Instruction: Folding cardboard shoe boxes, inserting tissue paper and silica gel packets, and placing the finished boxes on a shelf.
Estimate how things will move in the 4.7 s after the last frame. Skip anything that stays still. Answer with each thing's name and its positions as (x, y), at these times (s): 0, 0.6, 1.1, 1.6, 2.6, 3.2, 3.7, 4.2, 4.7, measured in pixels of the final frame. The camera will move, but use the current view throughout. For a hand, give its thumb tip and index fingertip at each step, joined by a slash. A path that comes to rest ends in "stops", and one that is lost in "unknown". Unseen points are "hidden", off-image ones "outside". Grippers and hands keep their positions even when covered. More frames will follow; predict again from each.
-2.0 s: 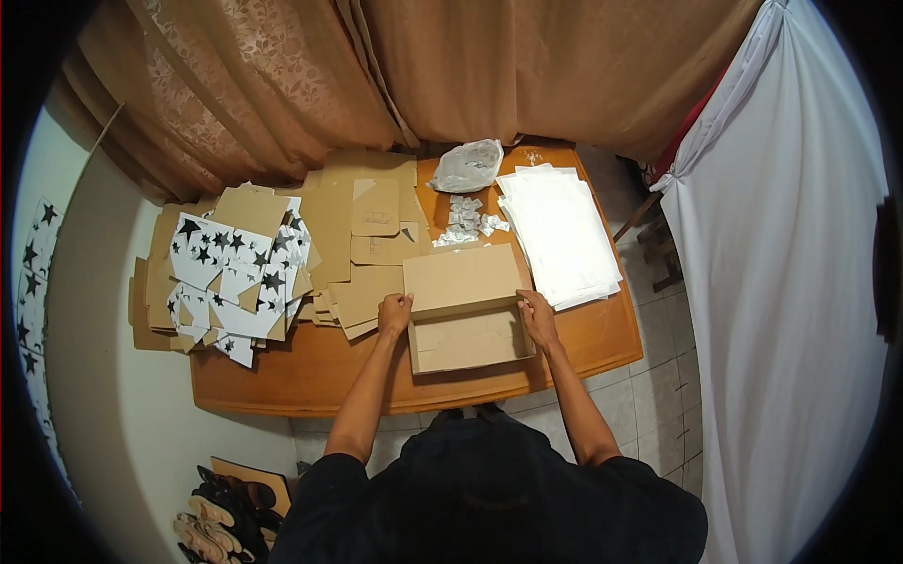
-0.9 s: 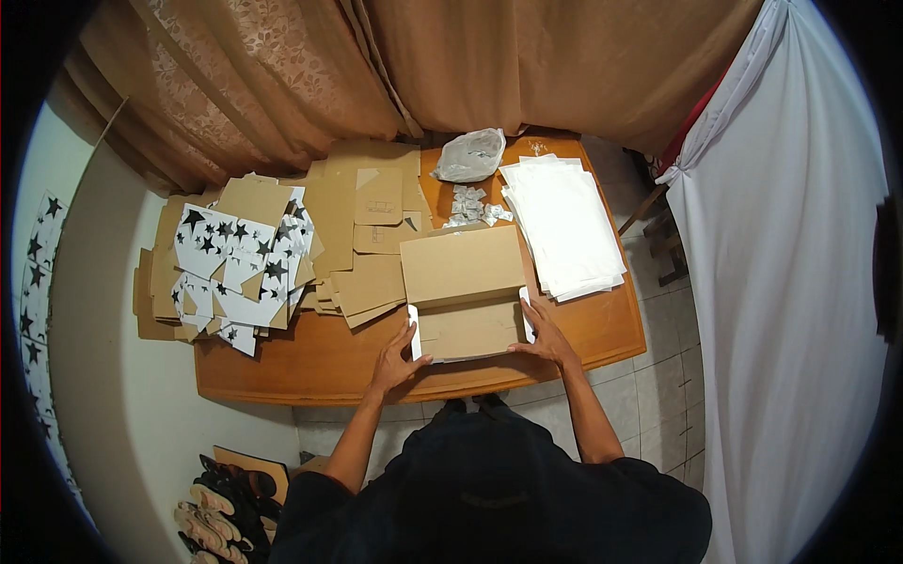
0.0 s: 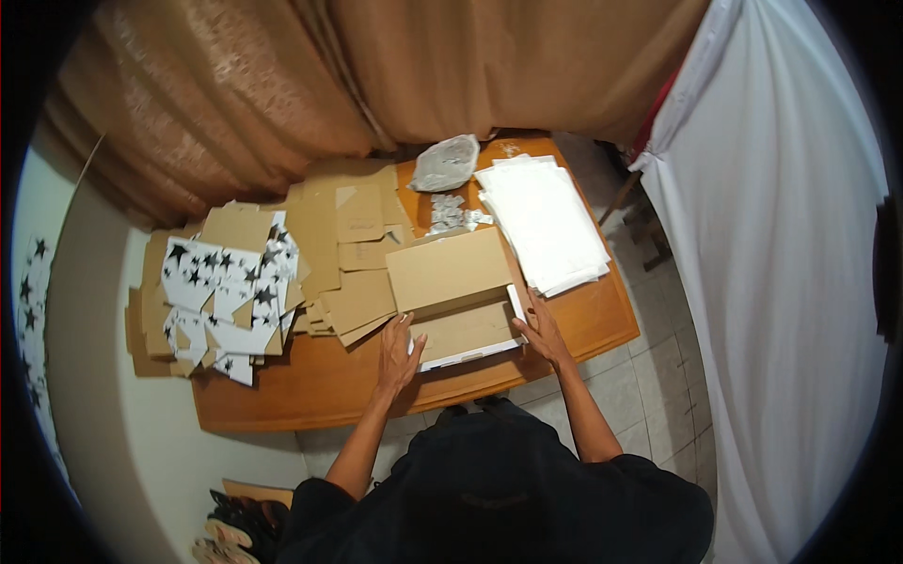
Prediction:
white tissue paper sheet: (546, 226) (546, 226) (546, 226) (542, 228) (559, 186) (531, 254) (478, 301) (461, 319) (459, 318)
left hand: (423, 337)/(411, 317) (520, 281)/(509, 265) (535, 256)/(518, 247) (530, 256)/(519, 255) (518, 213)/(509, 214) (470, 206)/(460, 200) (401, 280)/(403, 278) (399, 323)/(395, 328) (397, 324)/(389, 327)
right hand: (514, 323)/(530, 290) (577, 281)/(588, 262) (590, 251)/(594, 239) (581, 250)/(590, 237) (609, 206)/(605, 202) (596, 240)/(591, 237) (543, 281)/(542, 264) (516, 282)/(522, 270) (512, 281)/(522, 265)

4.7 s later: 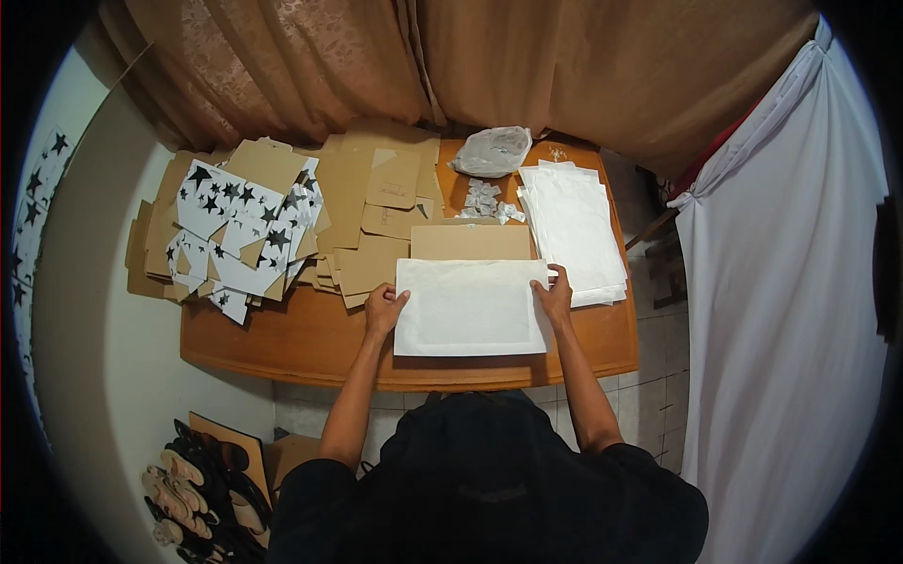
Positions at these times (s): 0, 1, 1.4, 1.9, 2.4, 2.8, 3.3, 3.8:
white tissue paper sheet: (471, 307) (471, 322) (473, 325) (471, 328) (472, 325) (470, 328) (472, 321) (439, 311)
left hand: (409, 296)/(400, 298) (446, 336)/(454, 304) (443, 337)/(456, 311) (443, 332)/(457, 310) (439, 335)/(454, 311) (438, 334)/(452, 310) (431, 296)/(431, 287) (406, 322)/(401, 309)
right hand: (533, 284)/(546, 271) (492, 324)/(488, 300) (493, 329)/(493, 306) (497, 326)/(488, 307) (499, 322)/(494, 305) (496, 328)/(489, 312) (518, 300)/(518, 282) (524, 309)/(526, 295)

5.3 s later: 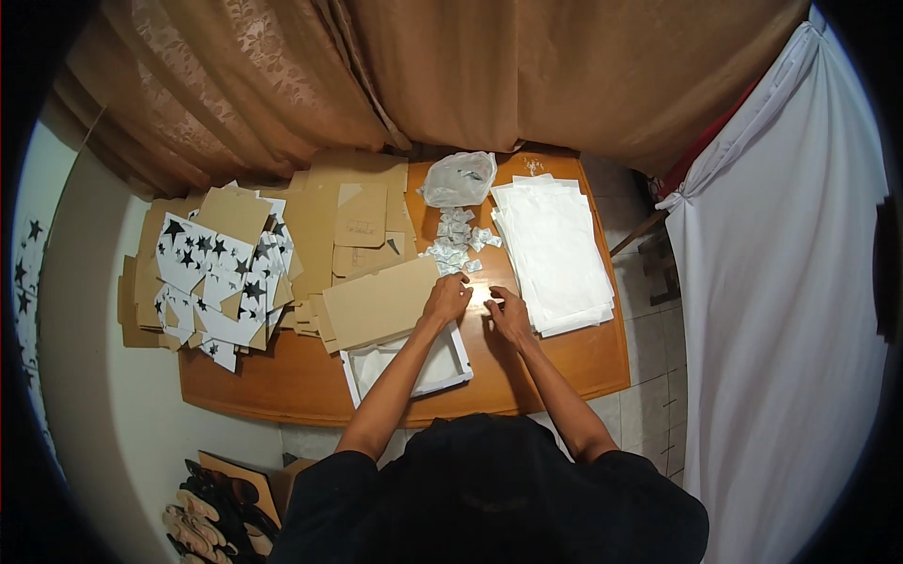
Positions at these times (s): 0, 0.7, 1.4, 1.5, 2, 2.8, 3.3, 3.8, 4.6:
star-patterned cardboard shoe box: (399, 345) (399, 345) (399, 345) (399, 345) (399, 345) (394, 348) (399, 347) (388, 366) (400, 365)
small silica gel packet: hidden (474, 273) (486, 306) (481, 314) (427, 355) (410, 379) (410, 379) (410, 379) hidden
left hand: (470, 290)/(465, 283) (471, 286)/(468, 275) (481, 303)/(480, 297) (473, 314)/(474, 307) (421, 360)/(418, 357) (359, 292)/(357, 275) (366, 291)/(359, 265) (364, 332)/(361, 318) (395, 393)/(399, 381)
right hand: (490, 302)/(493, 290) (481, 282)/(481, 267) (492, 305)/(490, 301) (485, 312)/(483, 308) (432, 356)/(431, 351) (397, 302)/(389, 283) (403, 277)/(398, 258) (397, 314)/(398, 303) (429, 381)/(423, 369)

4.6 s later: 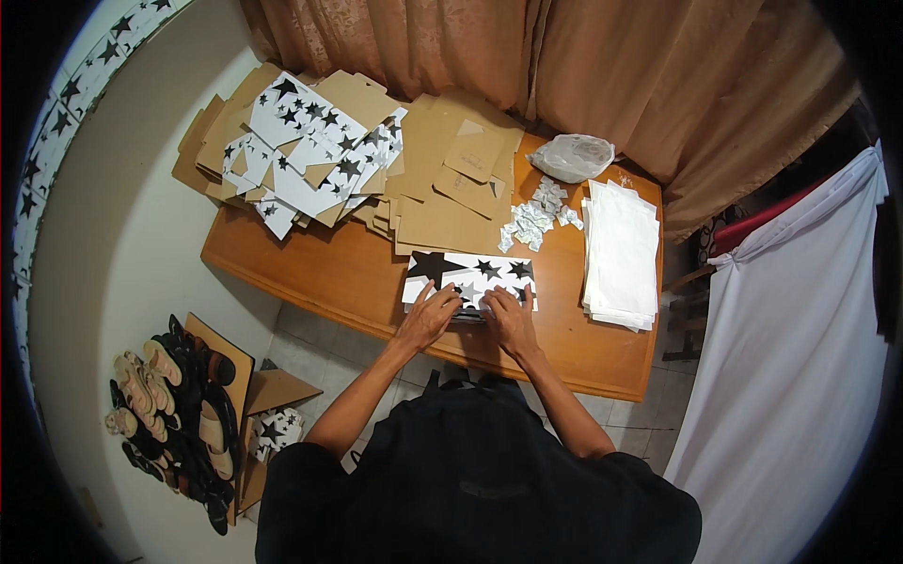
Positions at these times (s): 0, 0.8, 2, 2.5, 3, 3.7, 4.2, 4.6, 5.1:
star-patterned cardboard shoe box: (470, 286) (469, 287) (469, 288) (468, 287) (469, 287) (467, 288) (469, 286) (466, 284) (464, 303)
left hand: (448, 314)/(458, 303) (443, 319)/(458, 312) (458, 327)/(460, 311) (456, 327)/(459, 314) (458, 324)/(459, 314) (454, 323)/(456, 314) (462, 324)/(462, 312) (510, 356)/(499, 333) (510, 352)/(471, 340)
right hand: (485, 315)/(485, 300) (485, 320)/(482, 311) (475, 336)/(471, 321) (474, 335)/(469, 320) (474, 332)/(471, 321) (472, 331)/(468, 315) (477, 327)/(476, 313) (533, 257)/(542, 247) (517, 303)/(510, 279)

